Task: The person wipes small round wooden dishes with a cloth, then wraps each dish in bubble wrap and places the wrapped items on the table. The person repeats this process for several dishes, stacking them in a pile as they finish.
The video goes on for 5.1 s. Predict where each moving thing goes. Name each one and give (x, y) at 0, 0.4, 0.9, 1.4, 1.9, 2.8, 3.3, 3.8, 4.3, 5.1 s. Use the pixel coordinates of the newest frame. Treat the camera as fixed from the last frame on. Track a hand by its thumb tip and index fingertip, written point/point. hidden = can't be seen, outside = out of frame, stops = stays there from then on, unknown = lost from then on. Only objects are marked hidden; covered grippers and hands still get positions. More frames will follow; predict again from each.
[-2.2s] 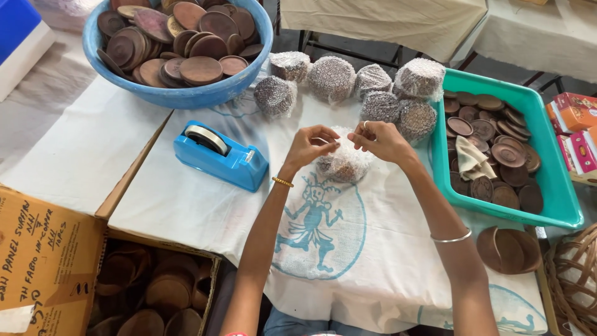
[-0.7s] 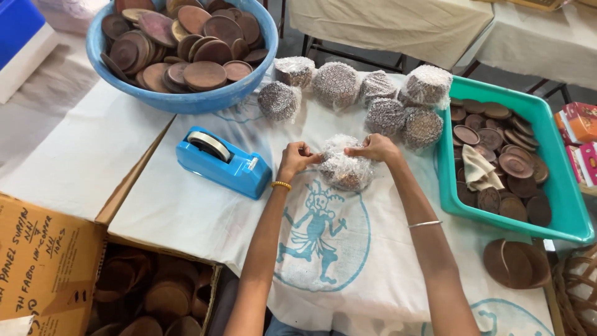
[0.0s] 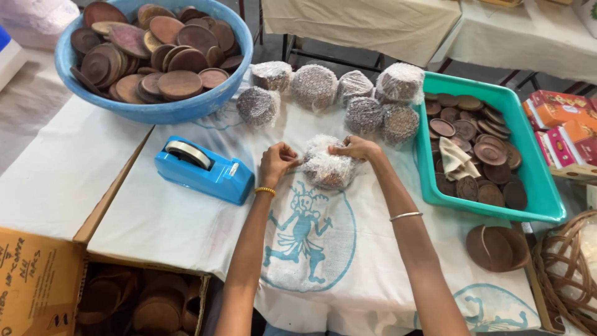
bubble-wrapped bundle of wooden dishes: (326, 163) (322, 164) (317, 168) (317, 163) (328, 133) (293, 73) (296, 55) (298, 63) (301, 60) (302, 67)
left hand: (299, 160)/(293, 155) (298, 162)/(292, 156) (295, 155)/(291, 151) (292, 153)/(295, 151) (283, 130)/(309, 144) (288, 78)/(263, 76) (289, 53)/(268, 57) (296, 62)/(268, 54) (317, 83)/(307, 48) (108, 255)/(102, 249)
right hand: (329, 151)/(347, 149) (329, 152)/(341, 150) (322, 160)/(337, 164) (327, 160)/(339, 142) (325, 151)/(327, 139) (324, 161)/(340, 140) (326, 158)/(333, 149) stops

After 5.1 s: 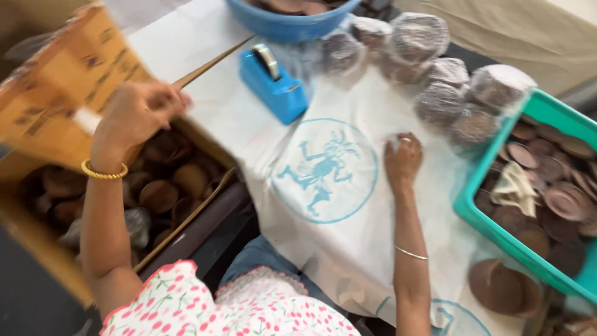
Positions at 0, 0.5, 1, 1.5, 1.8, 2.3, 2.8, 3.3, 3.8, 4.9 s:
notched round wooden holder: hidden hidden hidden hidden (162, 169) (406, 141) (421, 142) (422, 143) (419, 142) (391, 124)
left hand: (180, 100)/(179, 96) (135, 211)/(122, 201) (157, 183)/(133, 172) (151, 185)/(148, 189) (146, 150)/(145, 145) (390, 122)/(403, 112) (407, 131)/(409, 124) (404, 178)/(416, 145) (382, 158)/(395, 134) (382, 180)/(383, 157)
right hand: (389, 142)/(399, 137) (382, 134)/(392, 130) (388, 137)/(397, 134) (385, 149)/(395, 143) (387, 151)/(398, 145) (499, 187)/(527, 166) outside (567, 243)/outside (423, 171)/(446, 143) (408, 141)/(400, 134)

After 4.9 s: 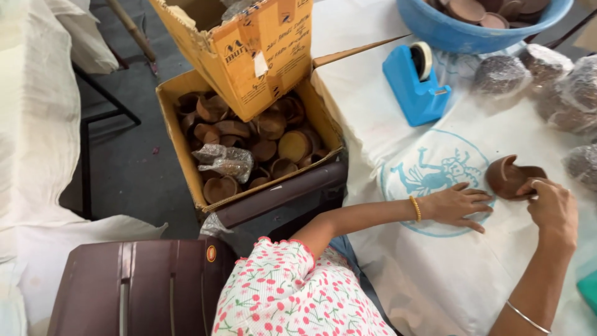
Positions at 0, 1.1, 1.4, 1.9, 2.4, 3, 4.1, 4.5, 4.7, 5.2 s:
notched round wooden holder: (514, 178) (537, 180) (541, 180) (539, 176) (529, 187) (514, 198) (518, 207) (512, 197) (509, 199) (513, 196)
notched round wooden holder: hidden (283, 152) (277, 122) (285, 125) (326, 117) (435, 172) (535, 198) (391, 160) (259, 153) hidden
left hand: (480, 232)/(490, 209) (274, 142)/(271, 137) (267, 117)/(261, 114) (278, 115)/(274, 108) (331, 124)/(334, 122) (436, 152)/(438, 146) (516, 190)/(521, 166) (390, 139)/(398, 136) (279, 137)/(283, 134) (293, 152)/(300, 151)
right hand: (529, 204)/(522, 193) (545, 210)/(537, 204) (548, 212)/(540, 204) (546, 206)/(535, 201) (536, 208)/(531, 201) (535, 225)/(537, 211) (535, 221)/(555, 221) (491, 204)/(509, 197) (493, 205)/(519, 203) outside

